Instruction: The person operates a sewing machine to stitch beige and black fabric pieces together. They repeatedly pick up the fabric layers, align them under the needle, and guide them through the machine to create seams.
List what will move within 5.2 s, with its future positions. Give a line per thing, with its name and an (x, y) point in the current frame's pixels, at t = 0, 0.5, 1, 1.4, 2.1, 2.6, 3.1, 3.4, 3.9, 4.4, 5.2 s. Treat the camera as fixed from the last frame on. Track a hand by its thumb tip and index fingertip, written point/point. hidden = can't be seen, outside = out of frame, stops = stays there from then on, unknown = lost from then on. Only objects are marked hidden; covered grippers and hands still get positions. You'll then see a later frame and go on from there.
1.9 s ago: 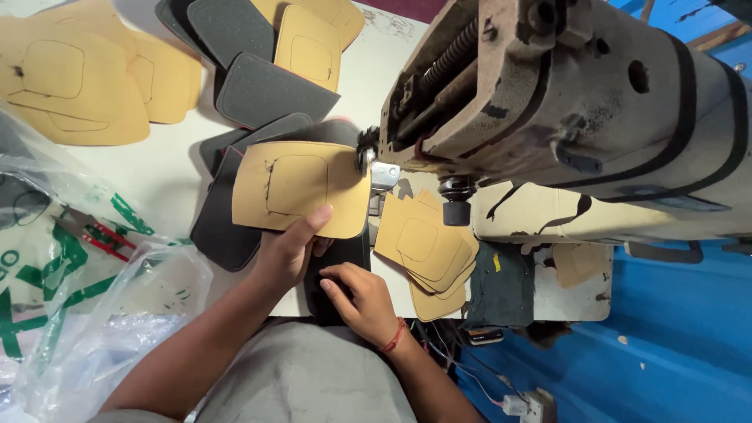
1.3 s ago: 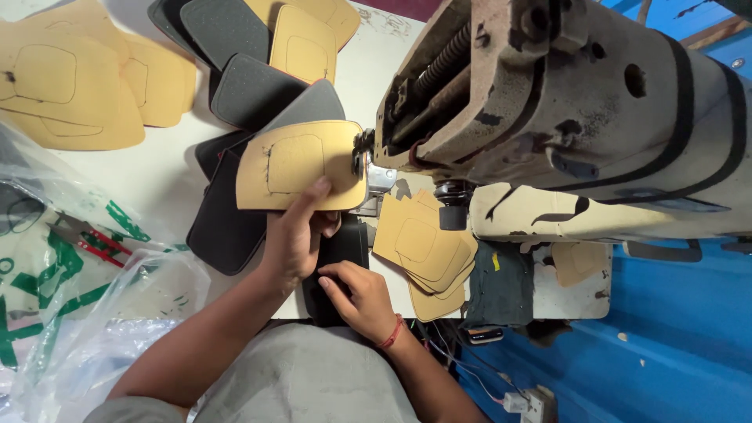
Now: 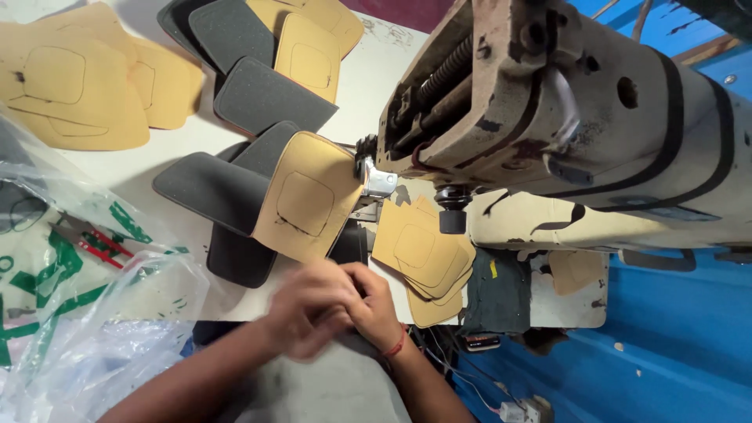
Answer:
beige and black stitched panel: (308, 196) (314, 206) (317, 184) (322, 152) (321, 122) (311, 185) stops
beige fabric piece: (430, 250) (430, 250) (430, 250) (430, 250) (430, 250) (419, 246) (417, 256) (416, 250) (453, 273) (339, 266) (330, 267)
black fabric piece: (329, 276) (329, 276) (329, 276) (329, 276) (329, 276) (342, 275) (345, 272) (348, 279) (344, 278) (378, 253) hidden
left hand: (349, 317)/(346, 294) (294, 224)/(279, 187) (315, 223)/(299, 179) (320, 186)/(301, 139) (322, 158)/(300, 106) (342, 286)/(345, 250) (335, 281)/(330, 233) (333, 280)/(346, 242) (331, 264)/(337, 249) (291, 240)/(318, 234) (309, 253)/(315, 238)
right hand: (337, 283)/(333, 271) (343, 264)/(337, 268) (358, 240)/(344, 246) (416, 241)/(417, 232) (600, 253)/(634, 252) (415, 255)/(445, 226) (421, 257)/(437, 247) (427, 256)/(429, 245) (473, 291)/(472, 255) (361, 290)/(361, 293) (360, 289)/(360, 295)

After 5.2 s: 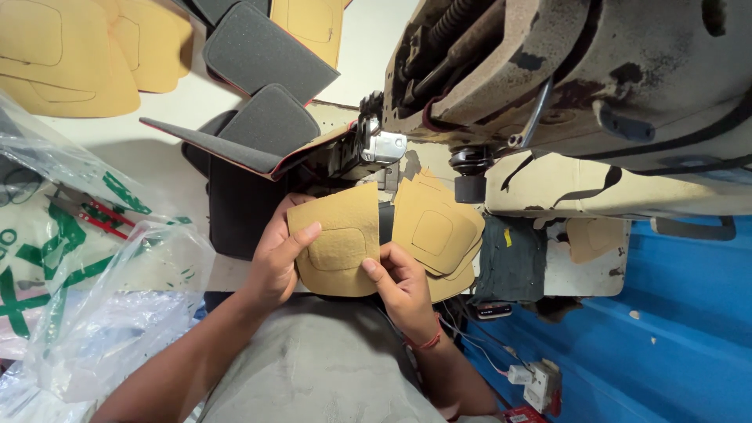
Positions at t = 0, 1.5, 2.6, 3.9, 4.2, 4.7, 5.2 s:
beige fabric piece: (336, 241) (312, 209) (314, 211) (313, 208) stops
left hand: (313, 226)/(319, 210) (296, 177)/(299, 158) (299, 183)/(304, 156) (299, 181)/(302, 138) (305, 208)/(299, 168) (295, 216)/(316, 193) (300, 216)/(319, 204)
right hand: (368, 263)/(368, 269) (635, 224)/(667, 216) (623, 220)/(665, 214) (555, 228)/(557, 209) (365, 258)/(356, 252) (365, 268)/(347, 270) (359, 264)/(347, 269)

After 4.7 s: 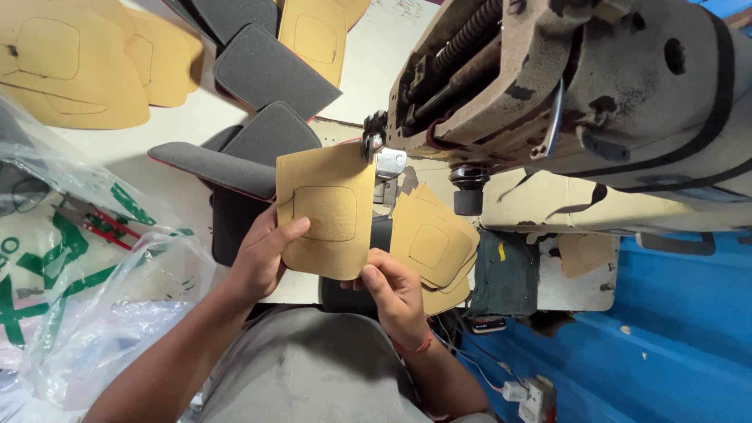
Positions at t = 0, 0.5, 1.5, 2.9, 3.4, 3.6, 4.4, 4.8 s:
beige fabric piece: (325, 211) (326, 210) (326, 142) (303, 152) (303, 135) (297, 146) (311, 175) (326, 191)
left hand: (302, 221)/(322, 200) (307, 220)/(324, 210) (322, 163)/(332, 148) (328, 170)/(335, 172) (322, 152)/(335, 156) (320, 165)/(342, 174) (284, 184)/(253, 138) (297, 205)/(292, 182)
right hand: (367, 271)/(350, 273) (362, 268)/(350, 272) (371, 210)/(357, 216) (345, 254)/(342, 249) (344, 255)/(343, 253) (344, 255)/(342, 254) (348, 252)/(336, 238) (354, 244)/(342, 249)

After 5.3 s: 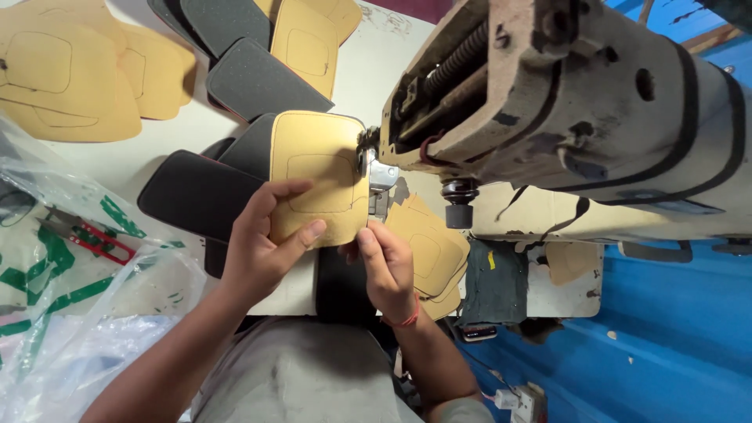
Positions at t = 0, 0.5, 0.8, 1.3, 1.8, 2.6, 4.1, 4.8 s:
beige fabric piece: (318, 179) (320, 139) (319, 128) (329, 145) stops
beige fabric piece: (432, 250) (432, 250) (432, 250) (432, 250) (421, 245) (458, 244) (321, 250) (311, 231)
dark sewing machine lever: (654, 251) (654, 251) (633, 257) (649, 250) stops
left hand: (320, 228)/(308, 189) (323, 178)/(311, 144) (319, 164)/(312, 130) (311, 190)/(271, 160) (345, 277)/(341, 242) (334, 263)/(341, 248) (301, 247)/(313, 225) (294, 217)/(302, 197)
right hand: (364, 232)/(345, 243) (536, 255)/(552, 246) (575, 249)/(612, 246) (470, 243)/(492, 231) (420, 251)/(433, 250) (482, 247)/(485, 233) (370, 267)/(376, 245) (399, 246)/(402, 233)

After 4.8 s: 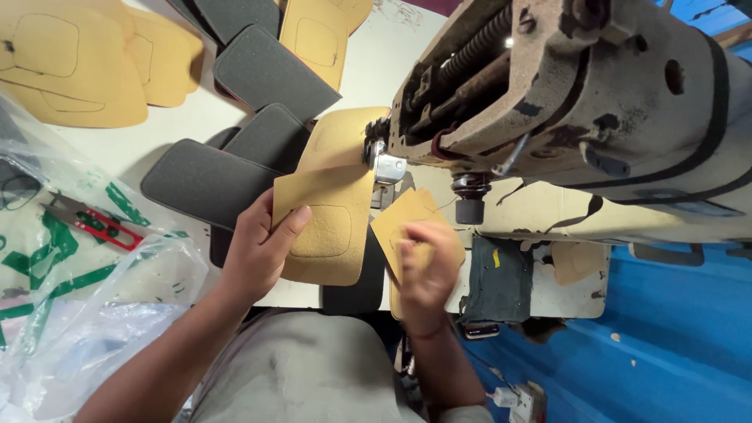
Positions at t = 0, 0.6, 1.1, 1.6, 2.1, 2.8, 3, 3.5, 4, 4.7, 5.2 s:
black fabric piece: hidden hidden hidden hidden hidden hidden (322, 97) (294, 105) (291, 95) (275, 122) (258, 145)
beige fabric piece: (322, 226) (320, 217) (324, 212) (321, 203) (327, 165) (311, 136) (301, 159) (304, 174) (310, 150) (307, 155) (308, 177)
left hand: (304, 211)/(312, 191) (304, 203)/(312, 182) (298, 201)/(308, 175) (309, 232)/(315, 195) (322, 188)/(327, 168) (314, 151)/(315, 132) (310, 181)/(309, 156) (327, 192)/(320, 175) (341, 167)/(334, 155) (312, 165)/(342, 176) (320, 200)/(359, 203)
right hand: (409, 243)/(413, 230) (581, 236)/(618, 234) (357, 268)/(347, 264) (357, 263)/(340, 262) (367, 222)/(348, 229) (333, 271)/(332, 265) (335, 271)/(333, 263) (334, 268)/(333, 262) (336, 265)/(337, 262) (339, 269)/(341, 263) (336, 278)/(337, 260)

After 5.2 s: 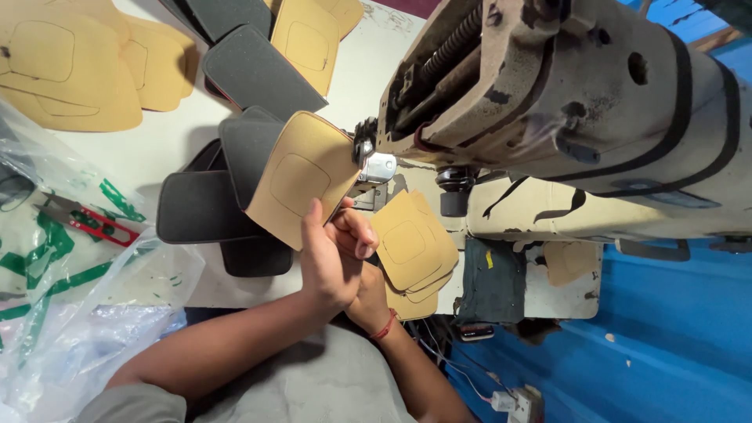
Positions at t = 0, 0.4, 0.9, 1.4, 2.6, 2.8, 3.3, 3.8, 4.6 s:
black fabric piece: (249, 148) (223, 176) stops
beige fabric piece: (301, 180) (304, 180) (311, 188) (314, 189) (323, 121) (323, 118) (333, 124) stops
beige fabric piece: (409, 241) (409, 241) (409, 241) (409, 241) (409, 241) (409, 241) (405, 239) (412, 233) (341, 266)
black fabric piece: (351, 256) (351, 256) (351, 256) (351, 256) (351, 256) (351, 256) (351, 256) (349, 281) (347, 249)
dark sewing machine lever: (652, 249) (652, 249) (652, 249) (652, 249) (637, 259) (658, 257) (653, 252) stops
left hand: (313, 203)/(351, 206) (310, 245)/(295, 218) (295, 201)/(275, 167) (306, 232)/(288, 195) (321, 150)/(307, 112) (320, 147)/(304, 111) (353, 266)/(358, 241) (335, 290)/(341, 277) (317, 222)/(342, 222)
right hand: (330, 281)/(331, 263) (336, 271)/(334, 260) (336, 246)/(333, 250) (352, 243)/(342, 254) (575, 251)/(615, 250) (601, 246)/(639, 244) (411, 257)/(446, 234) (430, 236)/(427, 239) (372, 286)/(375, 271)

